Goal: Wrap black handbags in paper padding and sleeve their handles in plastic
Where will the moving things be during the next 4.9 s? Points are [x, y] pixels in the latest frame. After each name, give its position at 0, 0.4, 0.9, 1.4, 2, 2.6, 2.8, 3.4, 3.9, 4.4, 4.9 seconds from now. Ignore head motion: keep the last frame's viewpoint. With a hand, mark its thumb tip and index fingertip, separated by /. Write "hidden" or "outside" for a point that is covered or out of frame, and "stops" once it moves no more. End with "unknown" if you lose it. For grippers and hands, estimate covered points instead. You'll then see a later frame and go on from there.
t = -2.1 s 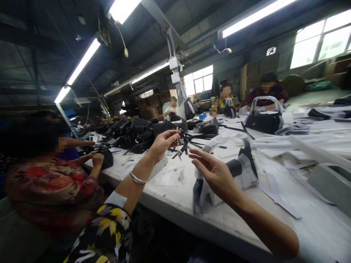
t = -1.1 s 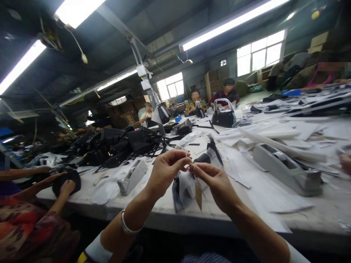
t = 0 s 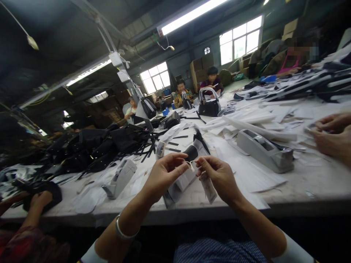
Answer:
brown hang tag with string: [208, 187] [201, 193] [195, 185] [210, 191] [170, 161] [172, 186] [161, 186] [154, 176] [152, 179] [159, 186] [162, 191]
left hand: [189, 166]/[188, 158] [187, 159]/[188, 151] [192, 159]/[190, 153] [164, 164]/[167, 157] [166, 159]/[168, 159] [143, 170]/[145, 174] [141, 172]/[143, 174] [143, 174]/[154, 168] [153, 179]/[154, 170] [155, 191]/[152, 184] [160, 191]/[158, 183]
right hand: [199, 159]/[196, 163] [202, 169]/[192, 168] [198, 191]/[194, 168] [195, 168]/[192, 170] [164, 154]/[165, 159] [174, 181]/[171, 180] [174, 184]/[166, 180] [160, 174]/[157, 172] [157, 179]/[153, 177] [169, 175]/[163, 165] [162, 195]/[165, 200]

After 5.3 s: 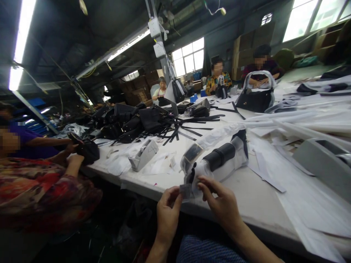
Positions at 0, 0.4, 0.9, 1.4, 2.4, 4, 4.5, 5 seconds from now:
paper-wrapped black handbag: [219, 162] [218, 162] [219, 160] [218, 163] [217, 166] hidden hidden [235, 155]
brown hang tag with string: [186, 191] [191, 187] [191, 187] [192, 187] [176, 165] hidden hidden hidden
coiled strap in white wrapping: hidden hidden hidden hidden hidden [281, 105] [287, 90] [274, 131]
left hand: [183, 194]/[181, 189] [183, 179]/[179, 171] [196, 168]/[195, 161] [198, 185]/[180, 165] [188, 162]/[185, 162] unknown
right hand: [200, 185]/[197, 179] [191, 165]/[190, 153] [190, 160]/[186, 156] [252, 151]/[253, 140] [268, 163]/[271, 152] [265, 106]/[270, 105] [292, 89]/[306, 76] [284, 130]/[274, 126]

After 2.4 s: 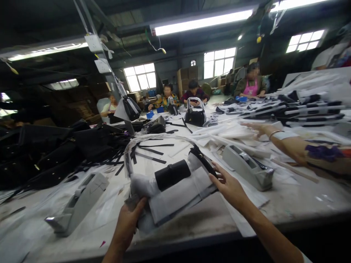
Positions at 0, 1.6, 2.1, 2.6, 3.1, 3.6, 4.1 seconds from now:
paper-wrapped black handbag: [174, 190] hidden hidden [187, 175] [175, 192] [174, 185] [171, 174]
brown hang tag with string: [132, 202] hidden hidden hidden [141, 196] [142, 192] hidden
coiled strap in white wrapping: hidden [210, 121] [211, 113] [208, 147] [195, 175] [201, 177] [176, 169]
right hand: [210, 174]/[210, 162] [202, 123]/[205, 122] [213, 113]/[217, 105] [212, 147]/[208, 143] [200, 175]/[197, 166] [206, 176]/[202, 168] [184, 171]/[178, 166]

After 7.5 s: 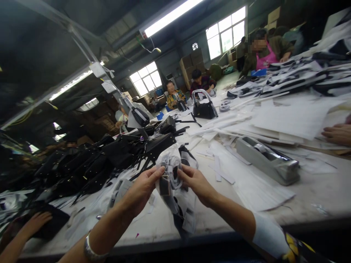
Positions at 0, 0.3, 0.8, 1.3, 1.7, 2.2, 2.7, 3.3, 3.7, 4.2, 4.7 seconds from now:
paper-wrapped black handbag: [181, 194] [180, 187] [177, 189] [175, 191] [174, 194] [175, 196] [173, 199] [171, 200] [171, 200] [172, 200] [170, 202]
coiled strap in white wrapping: [174, 172] [166, 162] [165, 159] [166, 164] [169, 163] [171, 162] [173, 164] [171, 163] [171, 164] [172, 162] [172, 160]
short paper strip: [217, 169] [217, 169] [213, 166] [205, 167] [166, 175] [137, 176] [136, 171] [112, 175] [102, 179] [118, 180] [115, 185]
left hand: [166, 168]/[173, 171] [159, 160]/[164, 163] [162, 165]/[164, 169] [163, 165]/[167, 169] [167, 165]/[171, 167] [171, 168]/[176, 169] [171, 167]/[164, 154] [169, 168]/[165, 154] [172, 169]/[173, 160] [170, 168]/[166, 158] [171, 168]/[167, 161]
right hand: [180, 169]/[174, 164] [217, 173]/[217, 170] [221, 178]/[222, 177] [220, 171]/[221, 173] [197, 179]/[194, 180] [173, 168]/[174, 175] unknown

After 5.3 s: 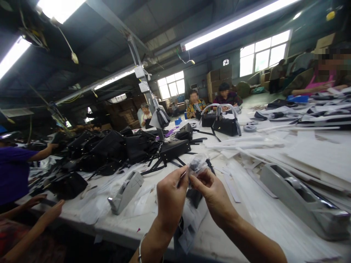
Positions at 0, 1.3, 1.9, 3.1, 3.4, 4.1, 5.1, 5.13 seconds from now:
paper-wrapped black handbag: [192, 209] [196, 207] [198, 194] [194, 201] [190, 207] [193, 204] [194, 210] [194, 210]
coiled strap in white wrapping: [197, 166] [197, 171] [194, 170] [199, 172] [199, 171] [201, 169] [203, 171] [202, 171]
short paper strip: [188, 172] [191, 174] [189, 175] [195, 177] [192, 177] [195, 178] stops
piece of clear tape: hidden hidden hidden [231, 194] [197, 179] [199, 180] hidden hidden
left hand: [189, 174]/[189, 166] [195, 175]/[194, 169] [194, 173]/[186, 167] [194, 177]/[190, 169] [196, 179]/[192, 171] [197, 178]/[194, 173] [201, 185]/[193, 177] [200, 185]/[193, 177]
right hand: [191, 176]/[192, 172] [195, 177]/[193, 178] [314, 191]/[322, 200] [235, 196]/[232, 199] [197, 179]/[199, 186] [198, 179]/[198, 188] [202, 180]/[204, 171] [202, 180]/[204, 169]

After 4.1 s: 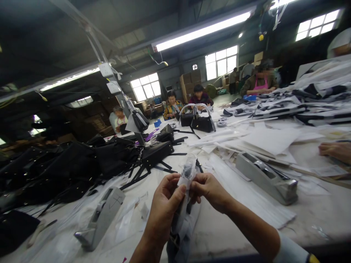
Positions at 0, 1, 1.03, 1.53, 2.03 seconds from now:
paper-wrapped black handbag: [186, 213] [189, 220] [188, 221] [190, 218] [184, 208]
left hand: [187, 184]/[183, 177] [192, 190]/[183, 183] [191, 190]/[182, 182] [184, 201]/[177, 181] [187, 219]/[174, 193]
right hand: [188, 184]/[188, 193] [193, 185]/[193, 173] [192, 185]/[192, 171] [188, 178]/[190, 163] [198, 179]/[192, 165]

